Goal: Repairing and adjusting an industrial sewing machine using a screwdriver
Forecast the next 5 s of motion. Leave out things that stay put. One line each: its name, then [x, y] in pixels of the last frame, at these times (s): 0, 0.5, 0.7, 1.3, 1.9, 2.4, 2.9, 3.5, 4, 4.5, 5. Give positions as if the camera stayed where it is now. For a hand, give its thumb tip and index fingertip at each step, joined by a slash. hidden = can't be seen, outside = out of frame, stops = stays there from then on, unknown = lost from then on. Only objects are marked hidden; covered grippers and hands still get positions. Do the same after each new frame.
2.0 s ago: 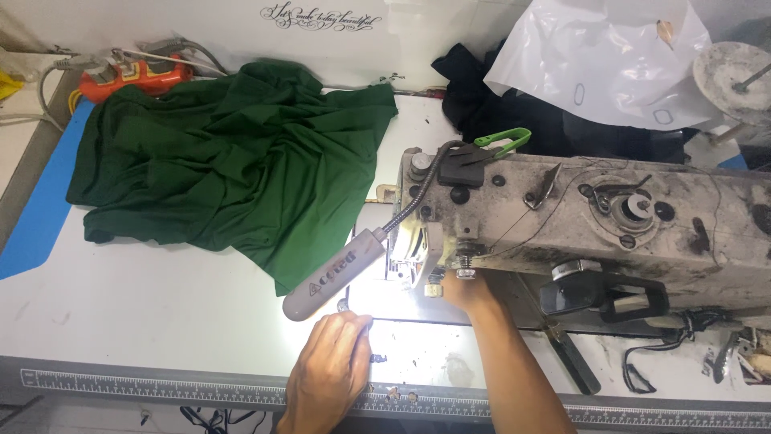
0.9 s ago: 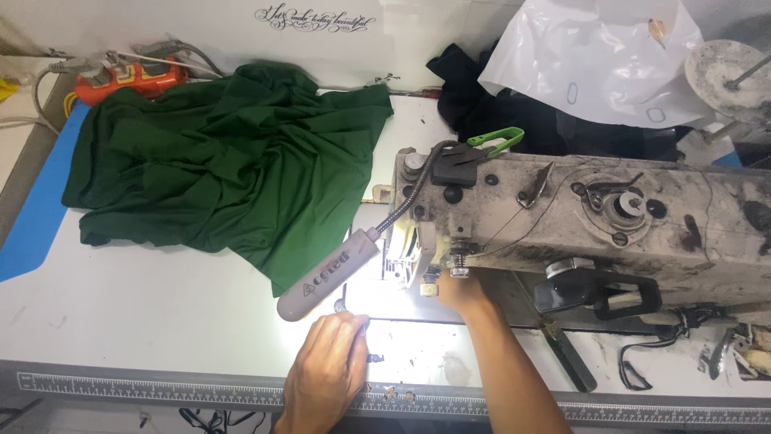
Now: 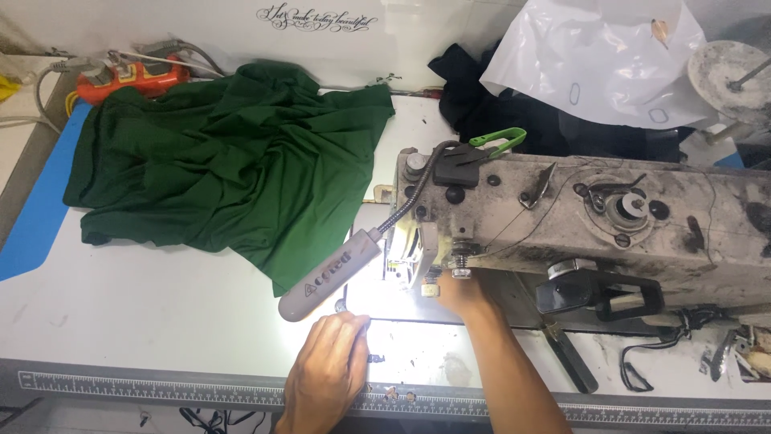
right hand: [431, 291]/[441, 297] [438, 288]/[440, 291] [443, 291]/[447, 296] [435, 285]/[433, 262] [451, 290]/[453, 288] [448, 276]/[439, 279] [448, 280]/[441, 275] [442, 272]/[432, 274] [451, 286]/[448, 284] [452, 280]/[441, 272] [447, 282]/[440, 283]

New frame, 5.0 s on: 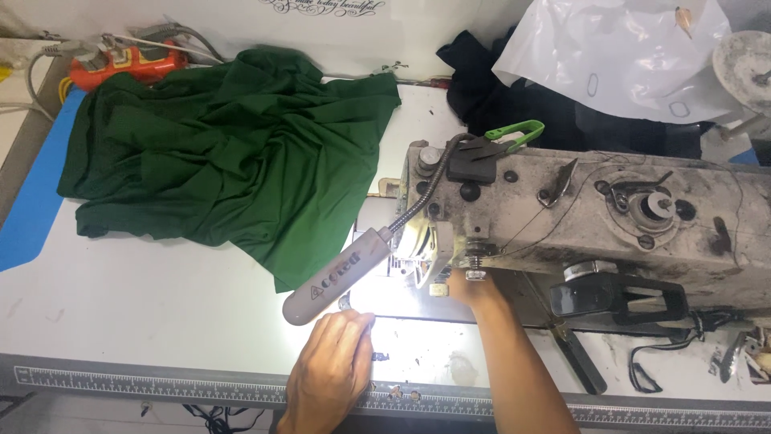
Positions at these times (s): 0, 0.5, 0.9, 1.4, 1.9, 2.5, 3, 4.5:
right hand: [451, 277]/[444, 278] [458, 281]/[459, 282] [458, 281]/[455, 285] [442, 275]/[429, 271] [456, 272]/[447, 269] [444, 272]/[437, 261] [439, 272]/[435, 250] [421, 268]/[425, 243]

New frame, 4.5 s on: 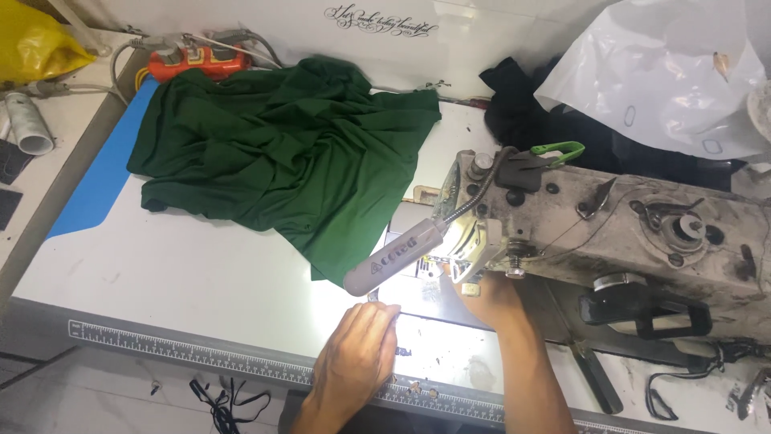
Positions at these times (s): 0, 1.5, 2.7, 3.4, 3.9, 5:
left hand: [389, 322]/[400, 310] [424, 283]/[424, 278] [416, 285]/[421, 283] [422, 290]/[432, 278] [426, 301]/[421, 278] [439, 362]/[438, 377]
right hand: [448, 275]/[453, 252] [461, 285]/[463, 294] [453, 285]/[456, 297] [451, 277]/[456, 291] [443, 283]/[438, 276] [442, 282]/[438, 280]

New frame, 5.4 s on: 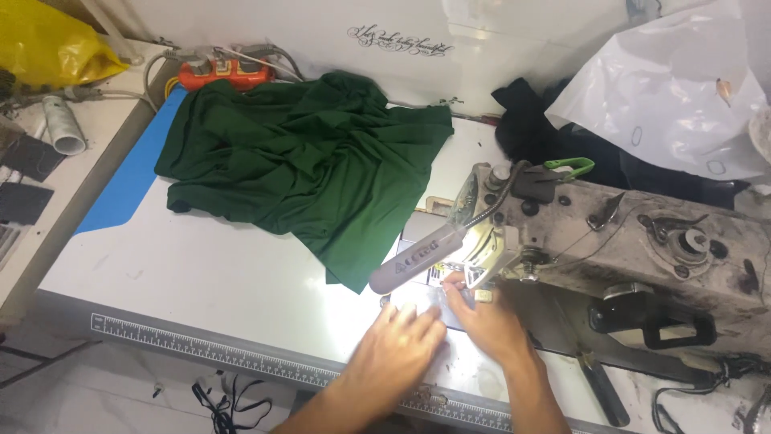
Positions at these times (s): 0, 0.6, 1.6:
left hand: [439, 343]/[437, 330] [447, 329]/[424, 320] [442, 324]/[424, 321]

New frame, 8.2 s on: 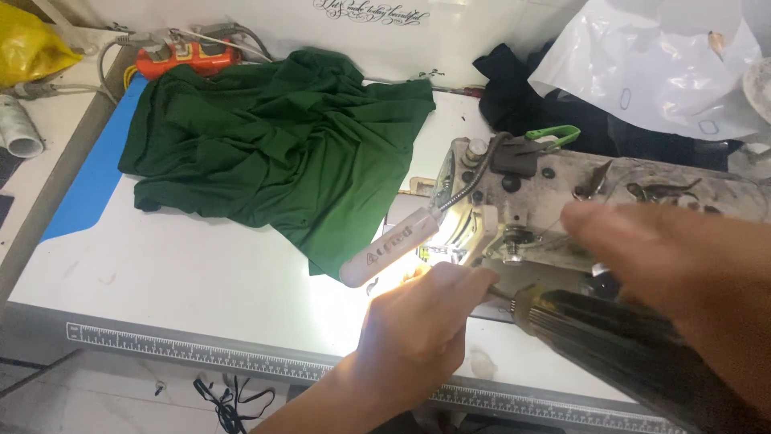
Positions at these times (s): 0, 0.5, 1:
long screwdriver with dark handle: [560, 322] [555, 321] [578, 280]
left hand: [441, 296]/[489, 276] [434, 292]/[482, 284] [508, 277]/[498, 294]
right hand: [439, 289]/[470, 293] [568, 330]/[481, 228] [725, 271]/[682, 227]

